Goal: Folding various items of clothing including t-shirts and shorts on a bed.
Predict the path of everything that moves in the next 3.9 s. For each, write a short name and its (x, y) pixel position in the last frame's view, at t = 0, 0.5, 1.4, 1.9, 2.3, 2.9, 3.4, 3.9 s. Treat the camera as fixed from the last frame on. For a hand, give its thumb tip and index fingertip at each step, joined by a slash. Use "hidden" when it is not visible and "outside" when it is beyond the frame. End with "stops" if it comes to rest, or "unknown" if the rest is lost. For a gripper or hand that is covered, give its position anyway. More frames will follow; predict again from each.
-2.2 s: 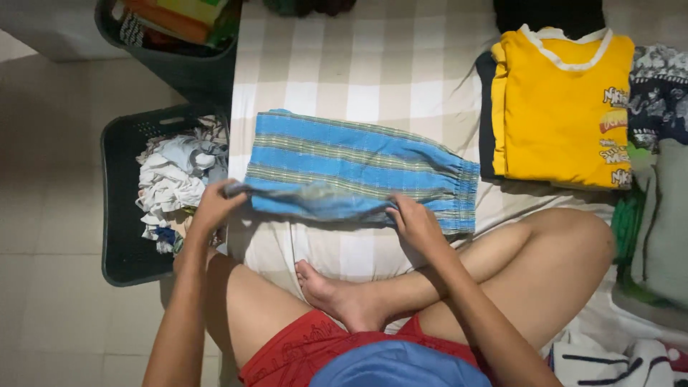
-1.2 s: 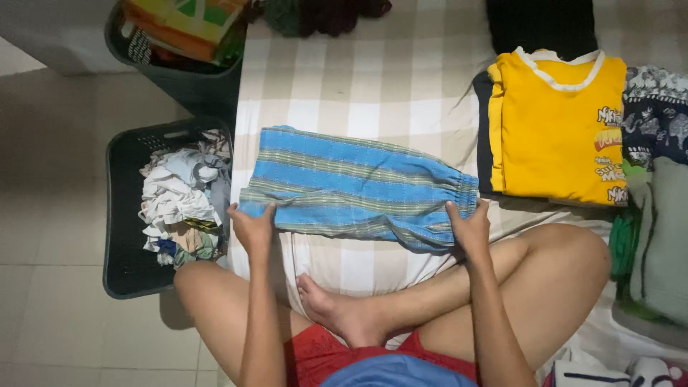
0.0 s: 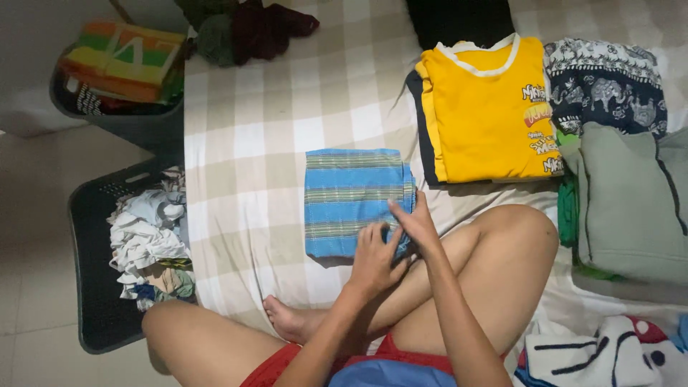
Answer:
blue striped shorts: (357, 202) (358, 240) (450, 53) outside outside (480, 14) stops
white tank top: (140, 236) (140, 236) (140, 236) (140, 236) (140, 236) (140, 236) (140, 236) (137, 219)
left hand: (402, 257)/(399, 224) (320, 230)/(316, 222) (387, 72)/(373, 61) (419, 26)/(408, 15) (413, 28)/(407, 16) (246, 173)/(231, 164) (154, 303)/(147, 300) (161, 277)/(161, 277)
right hand: (400, 198)/(408, 190) (376, 213)/(394, 184) (477, 67)/(487, 62) (482, 31)/(493, 16) (486, 24)/(491, 11) (366, 77)/(370, 61) (167, 230)/(159, 219) (184, 235)/(177, 232)

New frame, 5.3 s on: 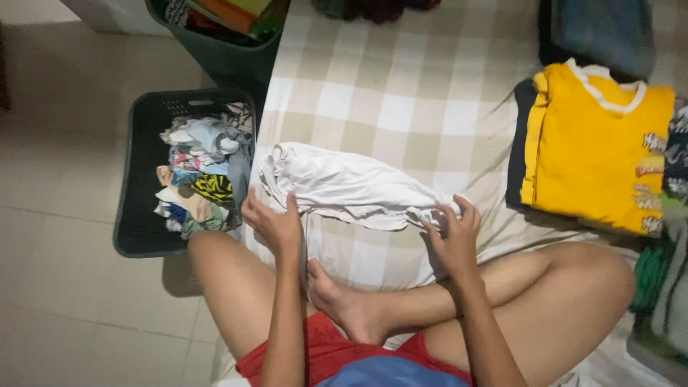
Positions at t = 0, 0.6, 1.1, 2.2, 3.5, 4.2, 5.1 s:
white tank top: (349, 188) (376, 199) (402, 169) (394, 179) (385, 180) (383, 209) (384, 142)
left hand: (288, 195)/(259, 194) (249, 102)/(220, 100) (342, 202)/(305, 193) (282, 184)/(296, 183) (267, 235)/(248, 228) (265, 272)/(243, 253) (339, 163)/(325, 126)
right hand: (424, 225)/(431, 210) (518, 182)/(510, 183) (484, 197)/(514, 181) (511, 181)/(512, 177) (484, 252)/(496, 240) (505, 294)/(504, 291) (448, 167)/(472, 143)

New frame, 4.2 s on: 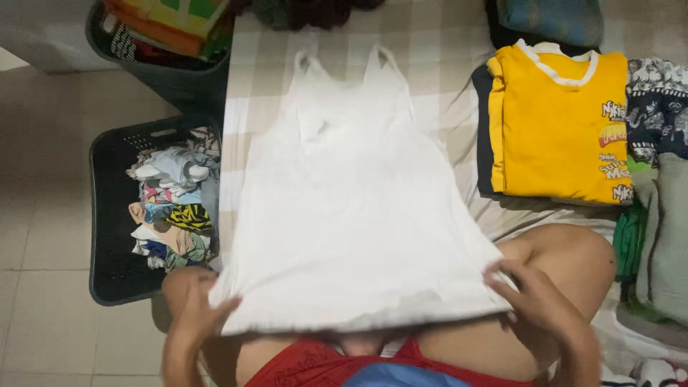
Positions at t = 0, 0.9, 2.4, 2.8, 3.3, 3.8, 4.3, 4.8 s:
white tank top: (355, 210) (345, 140) (366, 168) (377, 167) (392, 165) (405, 167) (401, 241) (381, 200)
left hand: (241, 295)/(215, 278) (302, 168)/(279, 130) (271, 134)/(248, 144) (293, 102)/(287, 104) (432, 133)/(426, 118) (368, 209)/(352, 200) (331, 253)/(325, 232) (343, 204)/(335, 205)
right hand: (488, 279)/(487, 275) (417, 154)/(438, 125) (312, 233)/(316, 207) (307, 214)/(310, 199) (445, 216)/(453, 212) (444, 215)/(467, 203) (464, 254)/(472, 235) (422, 196)/(430, 182)

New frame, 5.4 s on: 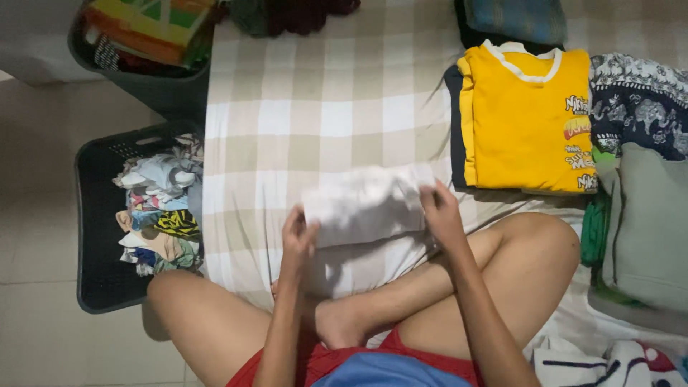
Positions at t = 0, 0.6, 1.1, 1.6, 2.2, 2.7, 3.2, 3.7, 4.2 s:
white tank top: (368, 206) (365, 217) (364, 208) (369, 207) (383, 195) (482, 109) (509, 86) (519, 83) (514, 152)
left hand: (319, 224)/(314, 213) (325, 201)/(326, 202) (348, 212)/(336, 189) (316, 218)/(299, 213) (325, 172)/(314, 172) (412, 84)/(415, 79) (452, 77)/(457, 84) (455, 82)/(459, 81) (439, 144)/(449, 145)
right hand: (419, 195)/(416, 193) (414, 186)/(412, 187) (393, 202)/(402, 183) (413, 199)/(434, 187) (401, 227)/(405, 221) (478, 168)/(482, 154) (498, 136)/(502, 135) (502, 137)/(506, 134) (538, 164)/(542, 157)

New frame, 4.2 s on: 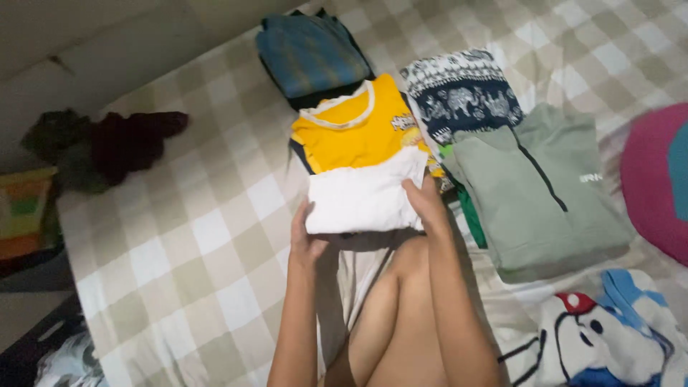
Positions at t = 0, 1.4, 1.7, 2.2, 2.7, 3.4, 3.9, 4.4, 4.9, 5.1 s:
white tank top: (363, 196) (239, 123) (258, 99) stops
grey collared shirt: hidden hidden hidden outside (139, 330) outside (226, 268) (255, 275) (268, 276) (292, 274)
left hand: (309, 201)/(323, 194) (221, 166)/(199, 157) (172, 257)/(157, 252) outside (182, 345)/(169, 345) outside (240, 368)/(211, 353) (229, 354)/(214, 357) (254, 345)/(228, 334) (216, 336)/(210, 336)
right hand: (406, 179)/(409, 168) (275, 122)/(287, 97) (208, 221)/(208, 205) (89, 358)/(85, 353) (82, 353)/(86, 349) (91, 368)/(91, 353) (305, 212)/(289, 209) (320, 252)/(327, 241) (390, 227)/(390, 221) (457, 202)/(457, 195)

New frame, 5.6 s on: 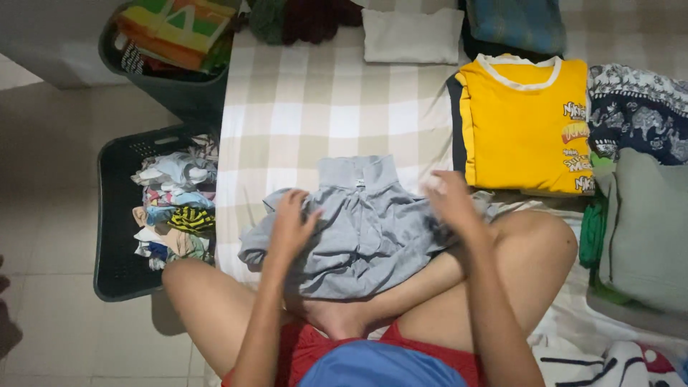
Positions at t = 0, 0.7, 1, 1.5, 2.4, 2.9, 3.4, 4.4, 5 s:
grey collared shirt: (355, 231) (378, 71) (375, 143) (357, 195) (224, 269) (250, 192) (348, 159) (346, 169) (376, 167)
left hand: (317, 210)/(303, 198) outside (271, 138)/(269, 121) (324, 249)/(315, 247) (201, 283)/(199, 270) (152, 95)/(143, 124) (281, 148)/(254, 146) (394, 268)/(381, 257) (440, 279)/(423, 256)
right hand: (429, 190)/(441, 175) (546, 33)/(567, 6) (460, 175)/(454, 162) (330, 278)/(330, 272) (284, 344)/(236, 321) (292, 275)/(281, 244) (420, 148)/(442, 143) (509, 115)/(504, 118) (532, 99)/(532, 102)

